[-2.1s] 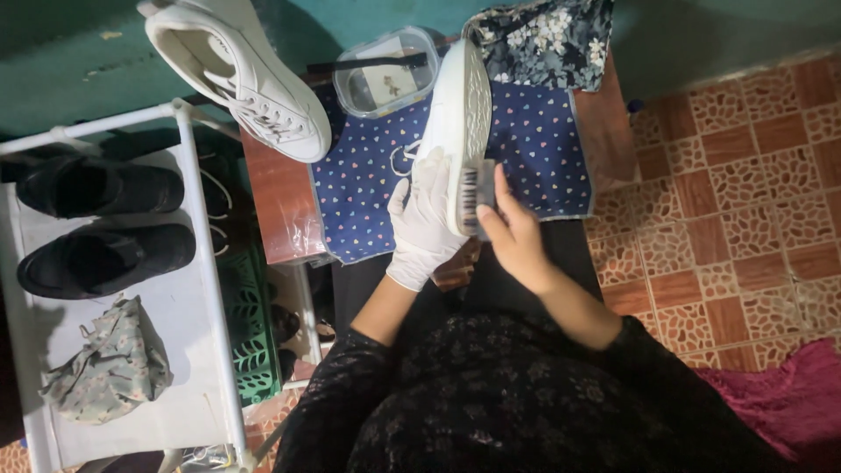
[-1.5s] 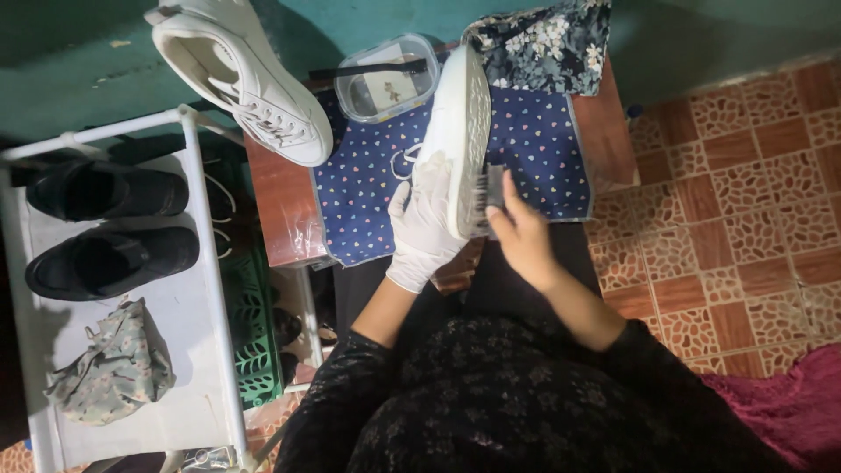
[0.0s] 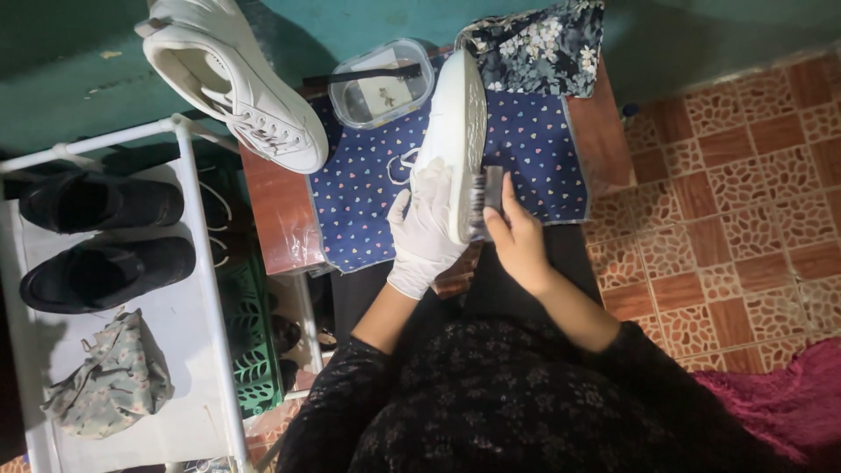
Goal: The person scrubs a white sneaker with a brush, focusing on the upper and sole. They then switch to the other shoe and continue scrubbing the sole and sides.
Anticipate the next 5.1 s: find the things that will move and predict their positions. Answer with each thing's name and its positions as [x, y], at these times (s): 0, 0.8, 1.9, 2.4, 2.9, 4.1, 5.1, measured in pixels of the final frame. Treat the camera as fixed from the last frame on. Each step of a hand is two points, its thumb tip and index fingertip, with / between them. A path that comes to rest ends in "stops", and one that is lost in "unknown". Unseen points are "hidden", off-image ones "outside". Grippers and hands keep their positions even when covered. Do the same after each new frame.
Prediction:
white sneaker: [455, 139] [452, 142] [452, 143] [452, 145] [449, 142] [470, 149] [463, 146]
small scrubbing brush: [488, 202] [483, 200] [506, 179] [476, 193] [470, 190] [498, 138] [497, 163]
left hand: [416, 207]/[428, 174] [445, 216]/[446, 175] [404, 189]/[429, 165] [460, 221]/[449, 177] [401, 191]/[429, 169] [431, 182]/[454, 161] [436, 183]/[455, 168]
right hand: [486, 217]/[501, 179] [484, 213]/[496, 174] [499, 199]/[518, 161] [473, 210]/[487, 170] [474, 205]/[487, 164] [495, 152]/[512, 116] [493, 182]/[521, 142]

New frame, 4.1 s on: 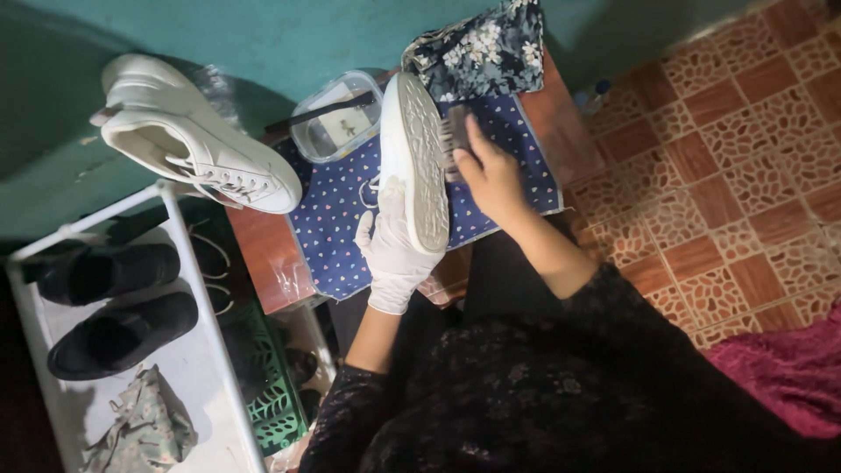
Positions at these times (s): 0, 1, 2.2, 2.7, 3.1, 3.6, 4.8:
white sneaker: [414, 162] [407, 160] [398, 159] stops
small scrubbing brush: [456, 142] [460, 166] [418, 196] [410, 221] [409, 199] [413, 215] [473, 172]
left hand: [383, 200]/[402, 176] [387, 200]/[404, 183] [385, 204]/[399, 191] [382, 203]/[396, 193] [381, 205]/[393, 197] [385, 203]/[397, 196] [360, 204]/[374, 188]
right hand: [457, 155]/[465, 118] [460, 185]/[479, 141] [418, 206]/[419, 164] [426, 232]/[416, 197] [427, 223]/[410, 189] [437, 234]/[419, 203] [477, 189]/[496, 143]

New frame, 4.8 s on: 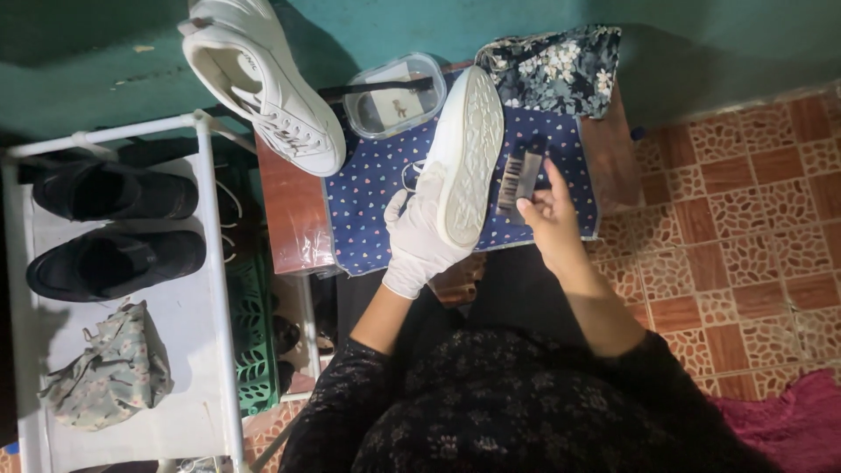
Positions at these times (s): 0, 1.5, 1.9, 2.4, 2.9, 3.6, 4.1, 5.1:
small scrubbing brush: [520, 184] [485, 212] [482, 209] [471, 212] [468, 211] [482, 194] [479, 201] [499, 180]
left hand: [415, 186]/[432, 174] [411, 196]/[443, 178] [412, 190]/[448, 171] [412, 188]/[440, 173] [415, 186]/[440, 177] [418, 201]/[447, 177] [408, 197]/[442, 171] [405, 187]/[422, 192]
right hand: [521, 200]/[550, 161] [486, 233]/[502, 183] [482, 225]/[493, 182] [479, 227]/[491, 179] [475, 224]/[483, 175] [479, 217]/[489, 171] [481, 226]/[488, 181] [493, 196]/[507, 153]

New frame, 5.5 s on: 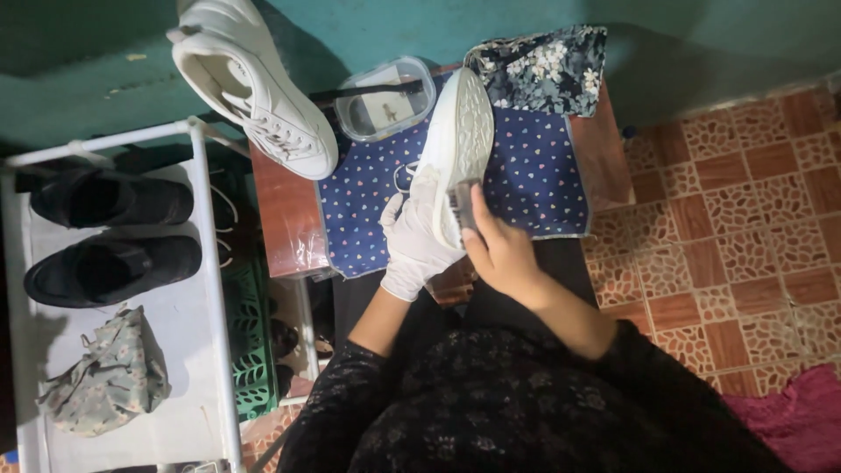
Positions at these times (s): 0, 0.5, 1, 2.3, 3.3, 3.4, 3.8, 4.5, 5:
small scrubbing brush: [464, 213] [467, 209] [484, 195] [474, 178] [459, 195] [461, 187] [482, 169] [458, 199] [468, 188]
right hand: [471, 226]/[476, 183] [474, 220]/[477, 177] [486, 216]/[492, 179] [476, 198]/[477, 157] [475, 209]/[472, 178] [474, 209]/[470, 179] [483, 193]/[486, 159] [465, 216]/[470, 173] [468, 213]/[473, 174]

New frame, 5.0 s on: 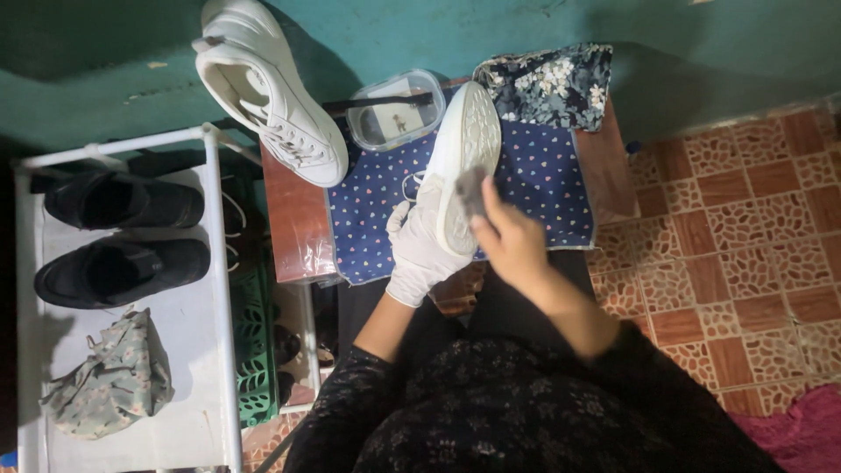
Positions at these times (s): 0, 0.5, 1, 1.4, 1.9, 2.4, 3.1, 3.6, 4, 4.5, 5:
white sneaker: [464, 167] [464, 166] [465, 165] [466, 167] [467, 165] [490, 183] [488, 180] stops
small scrubbing brush: [473, 198] [475, 218] [482, 203] [479, 211] [482, 204] [490, 198] [486, 198] [463, 207] [451, 220] [449, 212] [434, 227]
left hand: [409, 202]/[434, 193] [409, 204]/[435, 195] [410, 205]/[437, 195] [409, 205]/[437, 194] [425, 209]/[443, 197] [449, 229]/[435, 184] [474, 247]/[443, 189] [416, 211]/[432, 188] [400, 198]/[431, 183] [458, 226]/[453, 185] [473, 241]/[448, 191]
right hand: [473, 223]/[479, 184] [477, 240]/[493, 192] [475, 225]/[490, 194] [466, 219]/[486, 190] [475, 219]/[494, 187] [480, 222]/[501, 180] [476, 222]/[490, 183] [460, 237]/[465, 197] [463, 233]/[452, 205] [460, 217]/[448, 199] [455, 219]/[432, 208]

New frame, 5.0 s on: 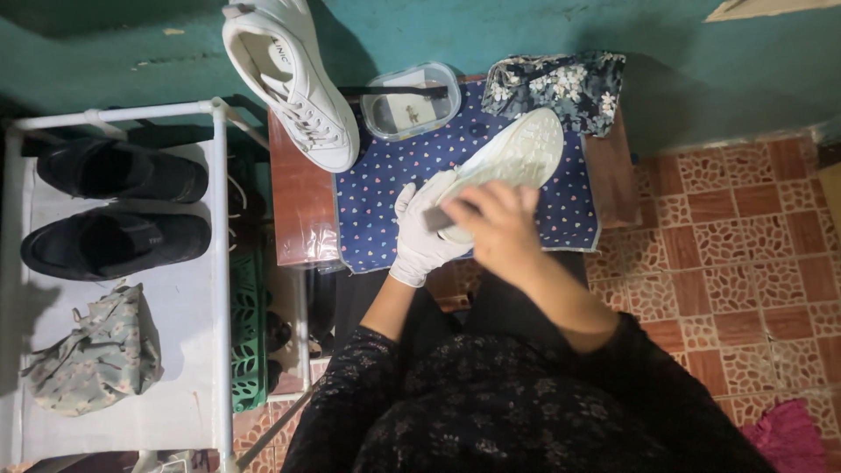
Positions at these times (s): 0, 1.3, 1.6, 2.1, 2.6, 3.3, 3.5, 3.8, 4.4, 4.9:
small scrubbing brush: [448, 214] [448, 240] [449, 239] [449, 237] [456, 227] [473, 208] [451, 243] [461, 230] [491, 199] [476, 214]
left hand: [477, 236]/[456, 184] [402, 202]/[441, 166] [489, 239]/[459, 168] [490, 237]/[460, 168] [487, 240]/[455, 171] [491, 246]/[460, 174] [491, 244]/[459, 171] [481, 244]/[459, 182] [487, 243]/[456, 175] [488, 242]/[459, 175]
right hand: [469, 208]/[448, 195] [467, 230]/[448, 220] [469, 233]/[454, 222] [464, 235]/[455, 222] [475, 226]/[462, 216] [479, 222]/[471, 208] [469, 237]/[459, 226] [475, 231]/[467, 217] [495, 208]/[492, 189] [486, 216]/[484, 193]

